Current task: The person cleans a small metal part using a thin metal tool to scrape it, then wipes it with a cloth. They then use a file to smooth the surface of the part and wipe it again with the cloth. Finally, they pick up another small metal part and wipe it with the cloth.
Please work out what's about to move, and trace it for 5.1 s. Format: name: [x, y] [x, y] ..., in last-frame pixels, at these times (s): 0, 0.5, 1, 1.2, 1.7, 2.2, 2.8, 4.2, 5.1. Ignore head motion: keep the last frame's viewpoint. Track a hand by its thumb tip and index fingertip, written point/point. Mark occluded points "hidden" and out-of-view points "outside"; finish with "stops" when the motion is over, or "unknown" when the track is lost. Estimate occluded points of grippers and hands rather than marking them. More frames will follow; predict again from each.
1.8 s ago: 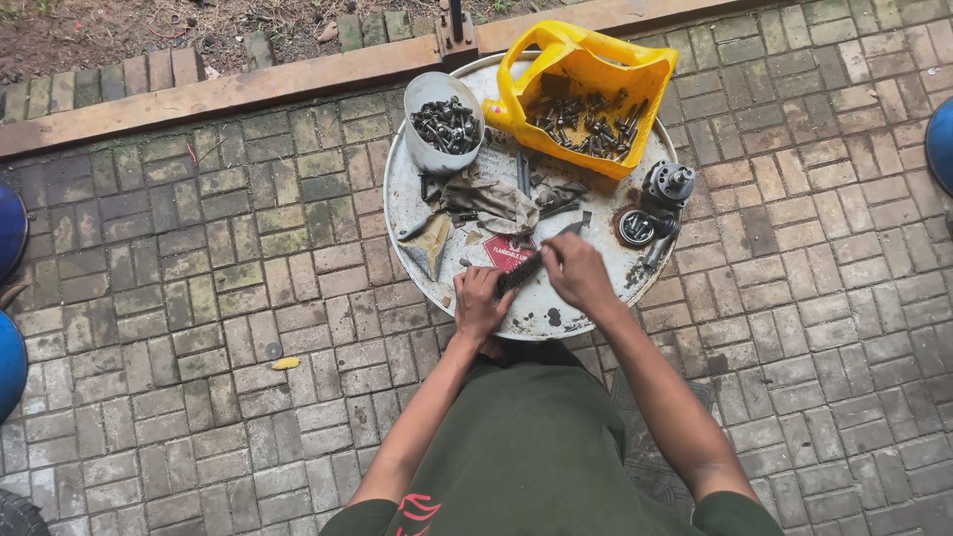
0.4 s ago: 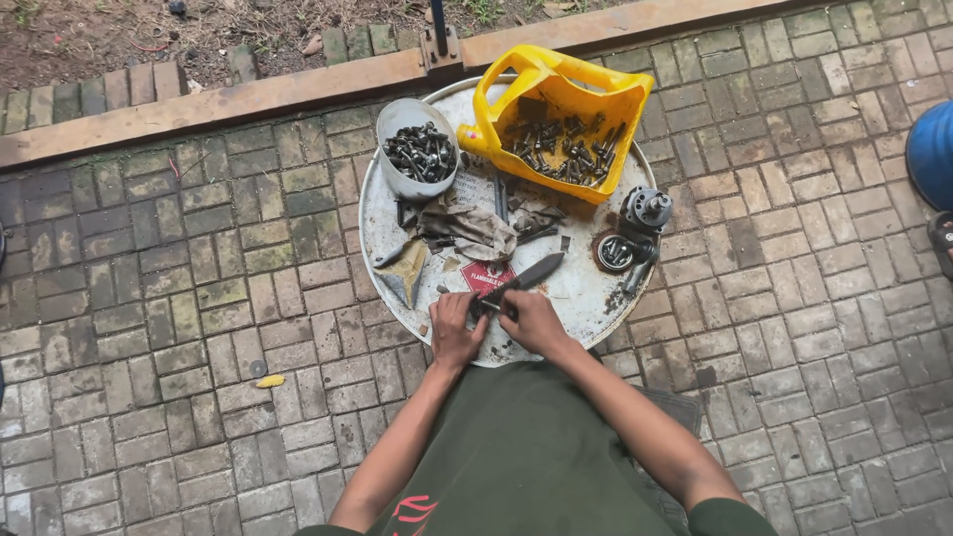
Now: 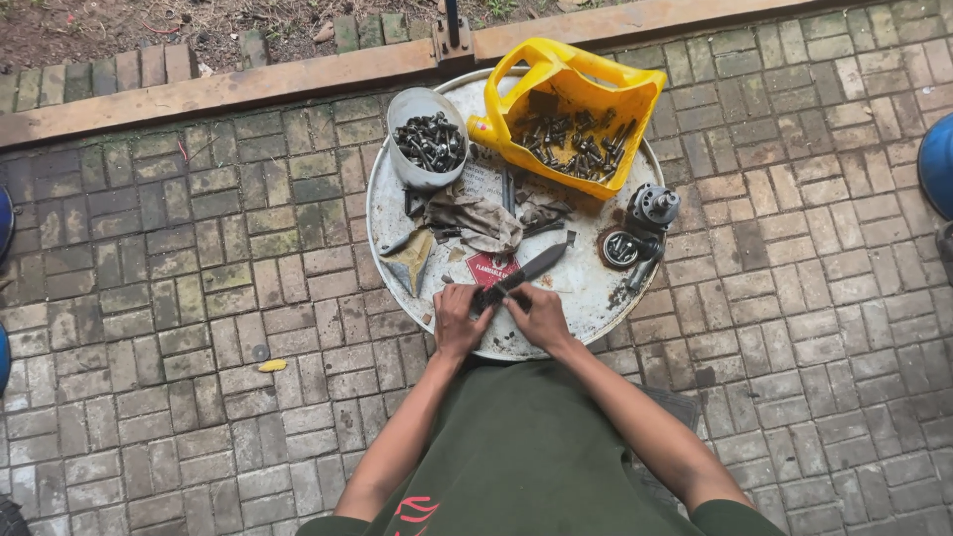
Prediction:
small metal bolt: [508, 292] [486, 305] [492, 308] [494, 309] [503, 296] [493, 303] [507, 295] [520, 279] [515, 293]
right hand: [504, 302]/[506, 297] [490, 314]/[494, 313] [492, 308]/[493, 311] [496, 310]/[497, 312] [507, 299]/[506, 309] [493, 307]/[497, 315] [513, 301]/[512, 308] [525, 288]/[527, 295] [510, 301]/[508, 311]

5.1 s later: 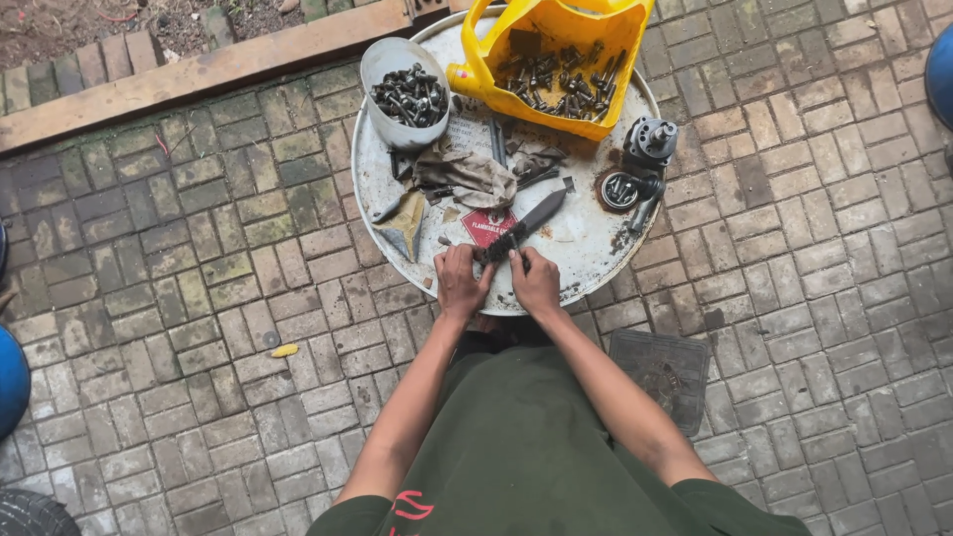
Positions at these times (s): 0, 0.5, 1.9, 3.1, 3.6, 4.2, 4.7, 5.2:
small metal bolt: [515, 243] [515, 241] [491, 255] [479, 270] [504, 242] [507, 241] [495, 253] [495, 248]
left hand: [491, 267]/[480, 259] [492, 266]/[481, 258] [490, 268]/[479, 259] [483, 268]/[476, 259] [490, 267]/[477, 264] [487, 263]/[475, 276] stops
right hand: [511, 251]/[510, 262] [511, 246]/[506, 257] [490, 257]/[497, 279] [479, 275]/[494, 292] [502, 246]/[517, 274] [504, 245]/[513, 274] [491, 258]/[511, 282] [494, 251]/[508, 278]

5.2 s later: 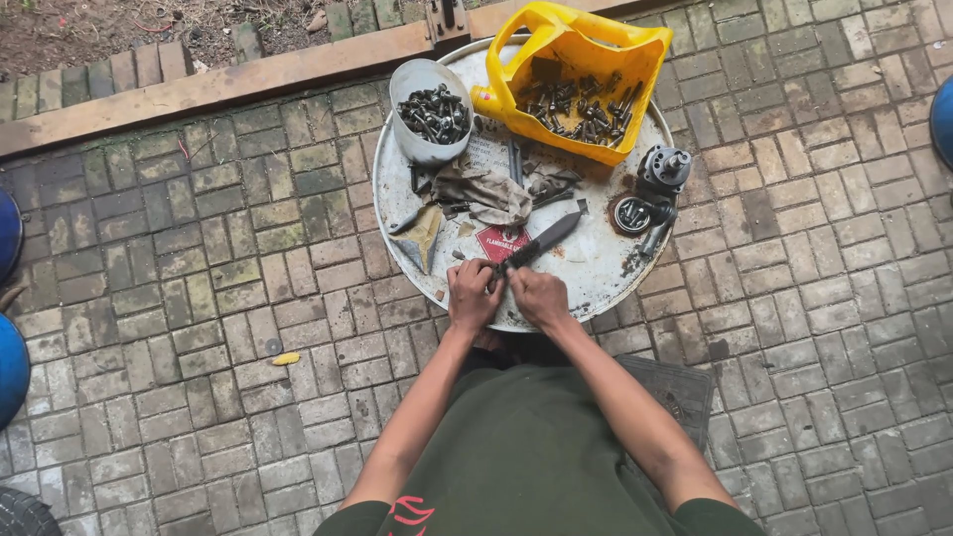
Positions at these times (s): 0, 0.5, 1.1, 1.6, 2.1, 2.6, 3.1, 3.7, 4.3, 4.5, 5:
small metal bolt: [509, 264] [533, 248] [508, 265] [514, 265] [542, 245] [538, 258] [535, 272] [528, 261] [537, 251] stops
left hand: [499, 279]/[487, 292] [501, 277]/[488, 291] [500, 276]/[487, 290] [500, 277]/[487, 289] [500, 278]/[488, 288] [499, 276]/[488, 287] [504, 275]/[492, 283] [501, 274]/[486, 259] [518, 267]/[496, 245] [516, 268]/[503, 250] [512, 279]/[506, 263]
right hand: [508, 265]/[520, 294] [526, 256]/[535, 277] [503, 269]/[521, 289] [516, 271]/[524, 293] [544, 250]/[543, 275] [554, 248]/[552, 272] [538, 270]/[538, 287] [528, 268]/[530, 279] [543, 258]/[541, 272] stops

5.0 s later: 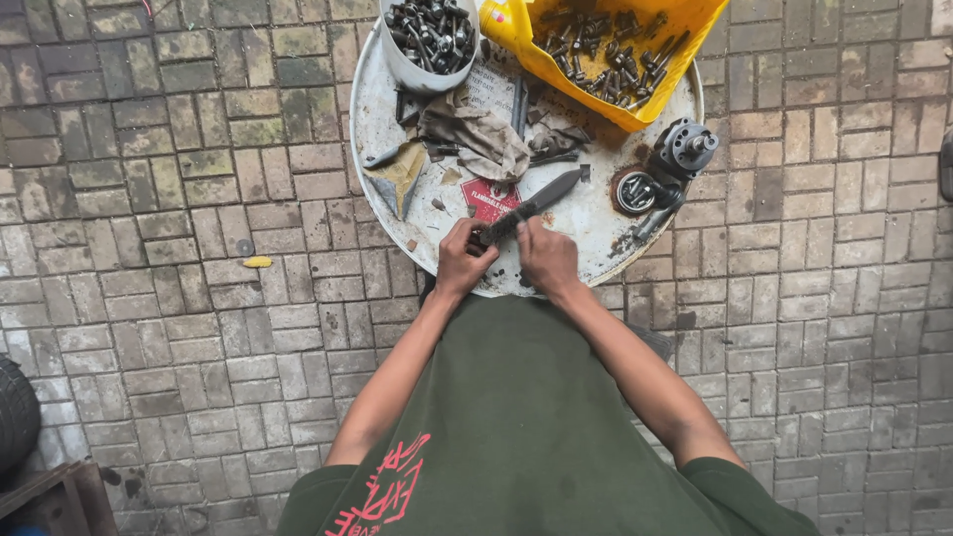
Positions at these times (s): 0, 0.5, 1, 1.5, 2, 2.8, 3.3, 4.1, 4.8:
small metal bolt: [520, 217] [533, 213] [526, 222] [527, 212] [521, 218] [512, 227] [523, 219] [512, 228] [502, 236]
right hand: [521, 224]/[525, 242] [529, 223]/[537, 238] [521, 228]/[531, 243] [525, 222]/[534, 238] [542, 218]/[542, 237] [518, 234]/[511, 240] [524, 226]/[520, 234] [529, 227]/[525, 239] [510, 242]/[513, 257]

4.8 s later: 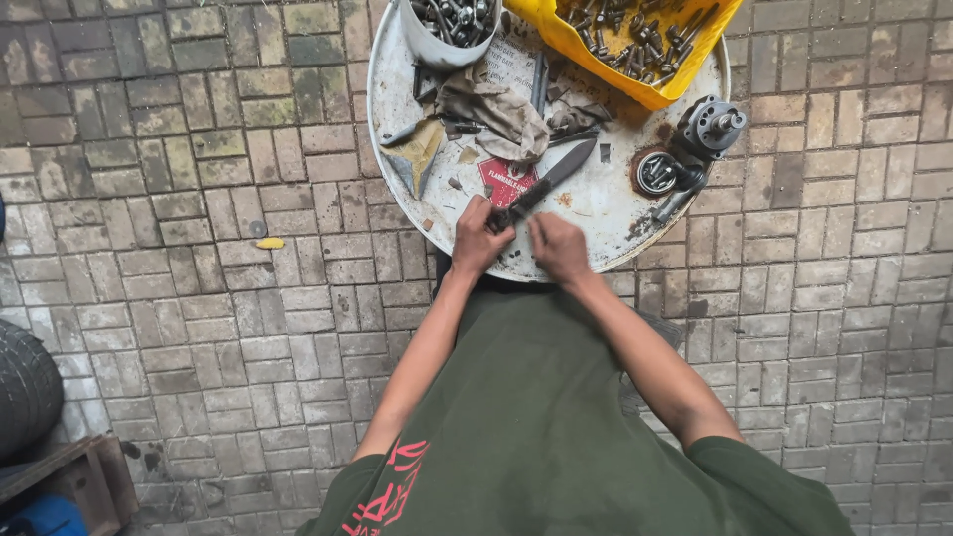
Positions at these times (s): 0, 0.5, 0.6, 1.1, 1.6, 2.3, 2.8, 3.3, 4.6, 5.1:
small metal bolt: [520, 213] [530, 202] [532, 200] [543, 189] [528, 203] [553, 184] [524, 207] [511, 226] [519, 214] [529, 206]
right hand: [527, 219]/[530, 234] [583, 181]/[579, 199] [573, 187]/[572, 204] [545, 199]/[541, 213] [529, 213]/[538, 226] [561, 189]/[548, 205] [527, 216]/[525, 220] [517, 234]/[520, 236] [521, 225]/[526, 224] [547, 209]/[552, 228]

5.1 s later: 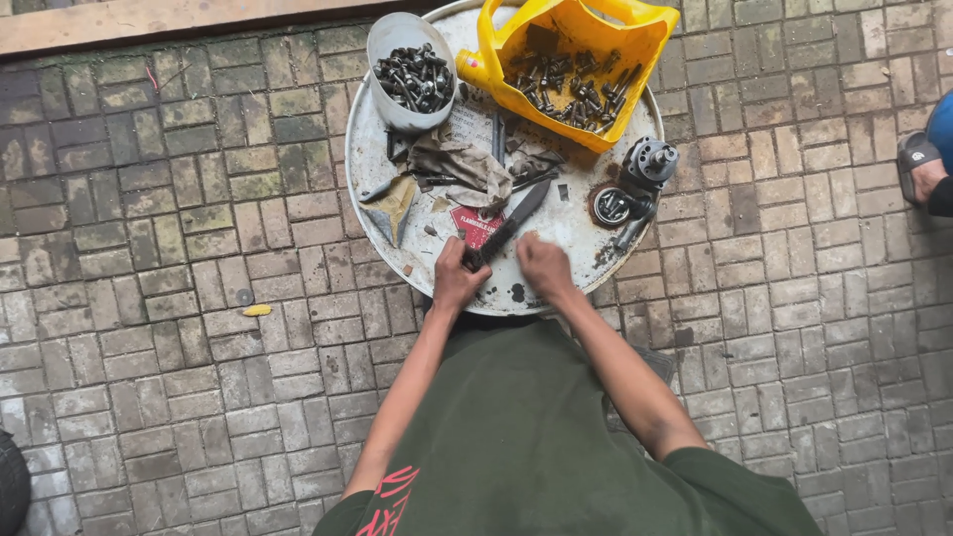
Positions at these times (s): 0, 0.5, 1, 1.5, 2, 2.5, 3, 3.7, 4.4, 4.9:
small metal bolt: [499, 242] [507, 234] [511, 229] [499, 243] [518, 228] [496, 238] [517, 230] [553, 218] [533, 215] [514, 232]
dirty beige cloth: [465, 170] [465, 170] [465, 170] [465, 170] [465, 170] [465, 170] [465, 170] [462, 162] [502, 202] [497, 238]
left hand: [485, 266]/[472, 258] [485, 267]/[472, 258] [484, 268]/[472, 259] [484, 267]/[473, 258] [483, 267]/[471, 259] [483, 266]/[470, 258] [481, 269]/[468, 261] [496, 195]/[491, 193] [467, 201]/[467, 191] [503, 238]/[502, 216]
right hand: [516, 243]/[524, 261] [505, 241]/[515, 257] [511, 238]/[517, 253] [504, 248]/[502, 250] [521, 236]/[518, 241] [499, 244]/[502, 250] [535, 229]/[535, 238] [558, 224]/[551, 235] [533, 229]/[530, 227] [516, 247]/[519, 245]

